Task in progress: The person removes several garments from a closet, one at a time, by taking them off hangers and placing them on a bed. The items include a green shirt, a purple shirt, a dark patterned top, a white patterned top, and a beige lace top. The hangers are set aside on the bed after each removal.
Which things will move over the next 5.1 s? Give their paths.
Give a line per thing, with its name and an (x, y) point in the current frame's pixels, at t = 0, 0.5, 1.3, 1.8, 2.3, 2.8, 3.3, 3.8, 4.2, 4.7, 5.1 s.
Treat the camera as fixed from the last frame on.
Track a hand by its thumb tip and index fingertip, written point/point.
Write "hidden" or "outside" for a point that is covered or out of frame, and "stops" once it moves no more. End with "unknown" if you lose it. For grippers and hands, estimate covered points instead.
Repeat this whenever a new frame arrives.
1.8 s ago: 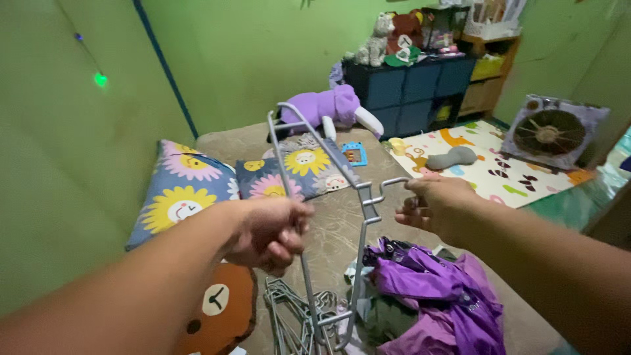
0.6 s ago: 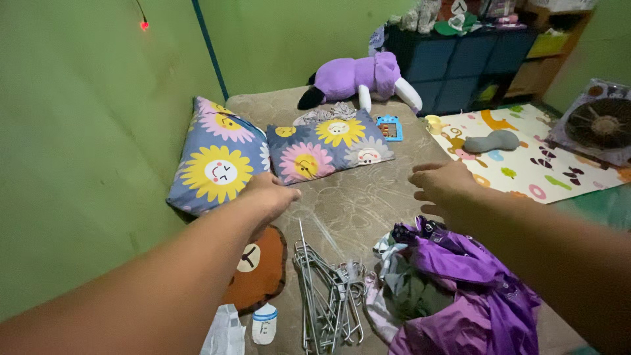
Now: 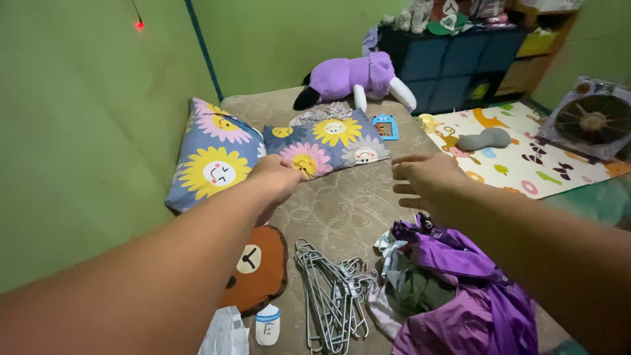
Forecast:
left hand: (304, 178)/(291, 174) (363, 144)/(352, 140) (569, 116)/(535, 110) outside outside outside outside unknown
right hand: (397, 169)/(392, 167) (447, 144)/(441, 137) outside outside outside outside unknown

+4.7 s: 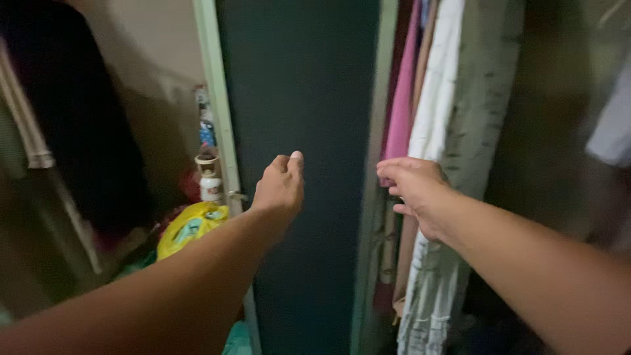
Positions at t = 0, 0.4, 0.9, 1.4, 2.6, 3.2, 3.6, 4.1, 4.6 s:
white patterned top: (456, 148) (456, 148) (456, 148) (456, 148) (456, 148) (520, 111) (511, 80) (539, 24) (534, 35)
left hand: (297, 153)/(292, 164) (359, 147)/(353, 160) (404, 135)/(401, 146) (425, 108)/(422, 110) (476, 17)/(471, 4) outside outside outside outside
right hand: (382, 172)/(378, 170) (438, 161)/(431, 159) (476, 150)/(467, 147) (482, 122)/(476, 119) (519, 16)/(512, 15) outside outside outside outside

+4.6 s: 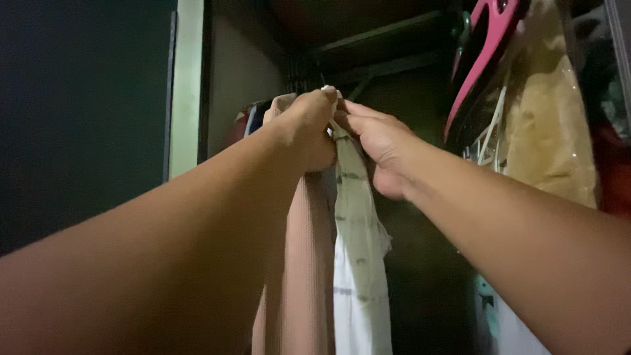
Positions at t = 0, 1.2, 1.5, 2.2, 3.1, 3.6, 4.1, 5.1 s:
gray plastic hanger: (330, 97) (359, 146) (363, 182) (353, 263) (272, 350) outside outside outside
white patterned top: (361, 247) (365, 352) outside outside outside outside outside hidden
left hand: (320, 87)/(317, 120) (345, 163)/(368, 179) (328, 199)/(351, 214) (256, 288)/(263, 297) outside outside outside unknown
right hand: (335, 111)/(323, 97) (371, 192)/(361, 182) (364, 230)/(352, 226) (337, 290)/(321, 290) (301, 348)/(304, 339) outside outside outside

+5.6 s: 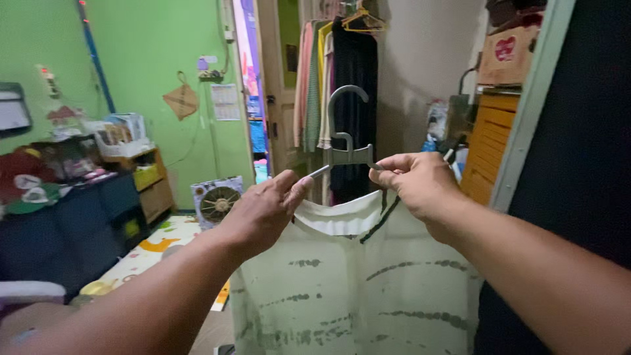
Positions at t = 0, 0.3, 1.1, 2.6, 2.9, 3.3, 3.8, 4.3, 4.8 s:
gray plastic hanger: (349, 177) (325, 171) (250, 201) (19, 279) outside outside outside outside outside
white patterned top: (353, 284) (328, 280) (284, 318) outside outside outside outside outside outside
left hand: (303, 186)/(289, 193) (278, 174)/(266, 178) (196, 209)/(177, 228) outside outside outside outside outside outside
right hand: (374, 175)/(377, 170) (347, 167)/(345, 165) (329, 200)/(316, 202) (202, 199)/(197, 204) (138, 216)/(134, 230) (131, 218)/(131, 232) (135, 215)/(132, 228) (114, 217)/(107, 235) (95, 227)/(99, 245)

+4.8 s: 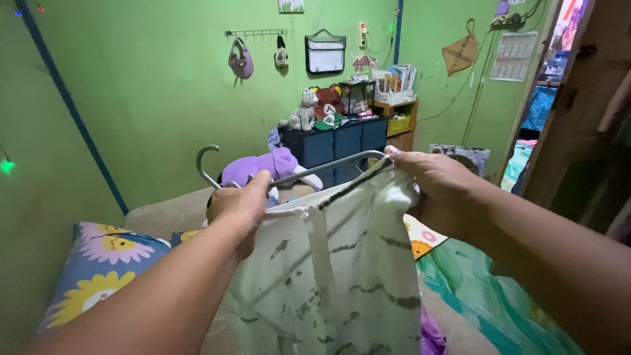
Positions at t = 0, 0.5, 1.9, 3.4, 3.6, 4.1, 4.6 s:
gray plastic hanger: (276, 213) (279, 213) (249, 215) (245, 192) (218, 198) (224, 264) (240, 285)
white patterned top: (330, 274) (336, 268) (314, 275) (342, 312) (352, 310) (362, 294) (381, 262)
left hand: (266, 179)/(253, 202) (270, 179)/(257, 206) (244, 180)/(222, 205) (188, 182)/(218, 209) (154, 202)/(193, 223) (164, 237)/(183, 249) (197, 246)/(210, 261)
right hand: (391, 149)/(387, 165) (394, 136)/(378, 147) (361, 190)/(361, 199) (359, 244)/(361, 251) (365, 222)/(361, 235) (405, 203)/(386, 204) (431, 151)/(410, 141)

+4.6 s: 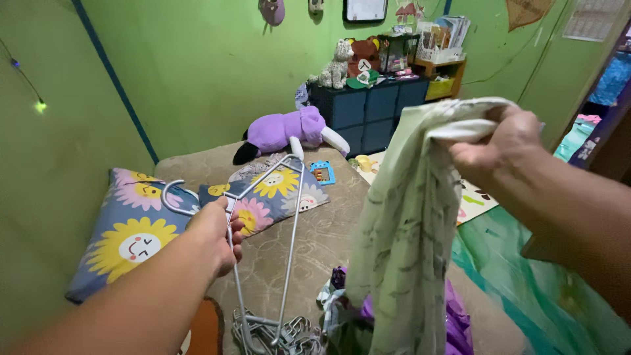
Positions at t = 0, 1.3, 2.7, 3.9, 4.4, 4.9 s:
gray plastic hanger: (264, 242) (287, 226) (240, 238) outside stops
white patterned top: (409, 232) (385, 312) stops
left hand: (224, 199)/(236, 215) (243, 185)/(257, 203) (193, 197)/(125, 183) (201, 243)/(178, 238) (224, 232)/(219, 230) (272, 200)/(268, 195)
right hand: (496, 112)/(470, 99) (426, 126)/(417, 140) (267, 217)/(266, 213) (286, 247)/(309, 242) (297, 245)/(312, 238) (337, 181)/(340, 189)

